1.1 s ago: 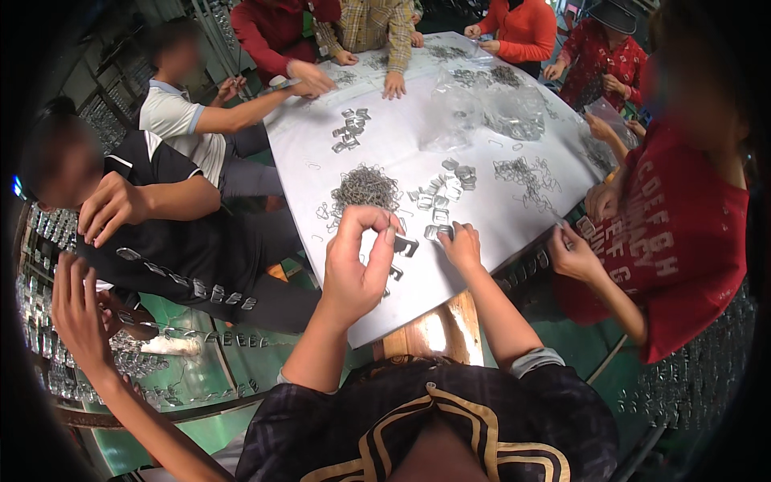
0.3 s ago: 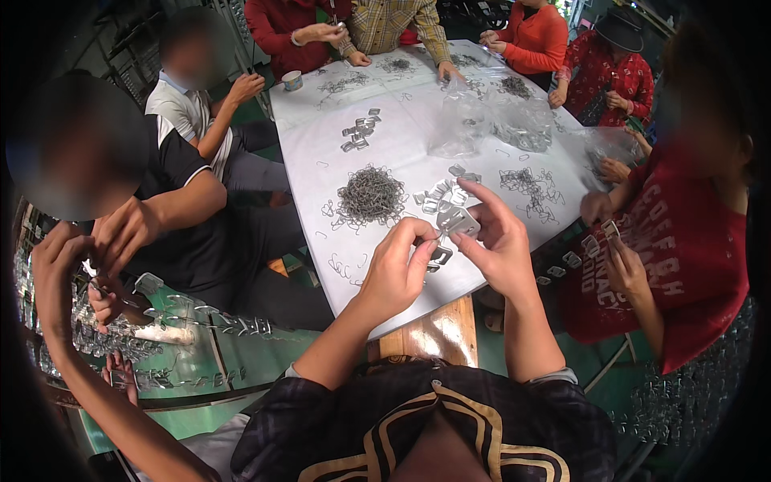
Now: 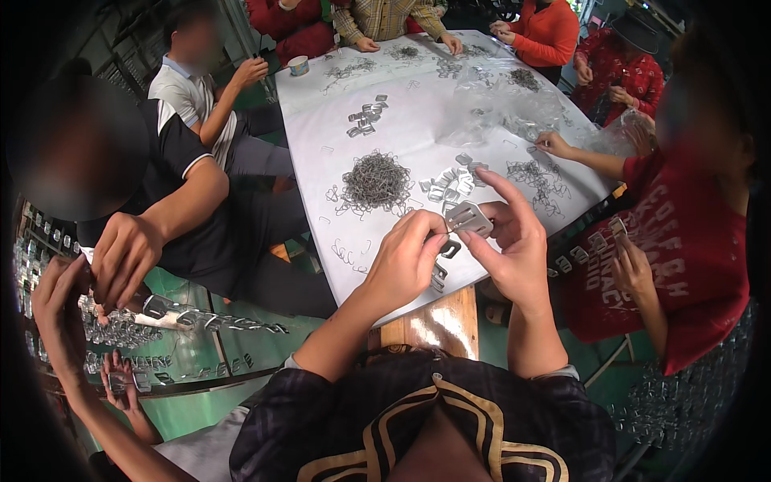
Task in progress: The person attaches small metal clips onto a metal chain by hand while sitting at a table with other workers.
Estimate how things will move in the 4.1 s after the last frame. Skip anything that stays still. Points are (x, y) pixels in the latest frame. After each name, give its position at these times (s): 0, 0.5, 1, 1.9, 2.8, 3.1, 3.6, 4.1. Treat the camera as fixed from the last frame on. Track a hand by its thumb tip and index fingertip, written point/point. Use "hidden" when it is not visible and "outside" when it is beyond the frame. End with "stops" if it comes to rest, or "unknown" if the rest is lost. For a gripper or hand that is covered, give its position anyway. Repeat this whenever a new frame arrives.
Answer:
chain of linked metal clips: (443, 260) (470, 251) (500, 259) (431, 263) (331, 294) (401, 313) (522, 322) (519, 339)
square silver metal clip: (469, 218) (523, 211) (545, 212) (459, 217) (331, 271) (413, 305) hidden hidden
square silver metal clip: hidden hidden hidden hidden (450, 208) (466, 208) (545, 290) (568, 323)
small wire hook: hidden hidden hidden (449, 204) (296, 244) (404, 276) hidden hidden
left hand: (440, 240)/(439, 234) (337, 206)/(337, 207) (346, 210)/(344, 210) (443, 208)/(445, 202) (311, 260)/(301, 249) (401, 293)/(400, 281) (513, 313)/(514, 306) (364, 228)/(364, 227)
right hand: (466, 236)/(481, 174) (518, 220)/(552, 168) (541, 222)/(573, 179) (456, 225)/(473, 168) (445, 216)/(453, 205) (464, 215)/(471, 195) (540, 303)/(557, 282) (570, 331)/(585, 317)

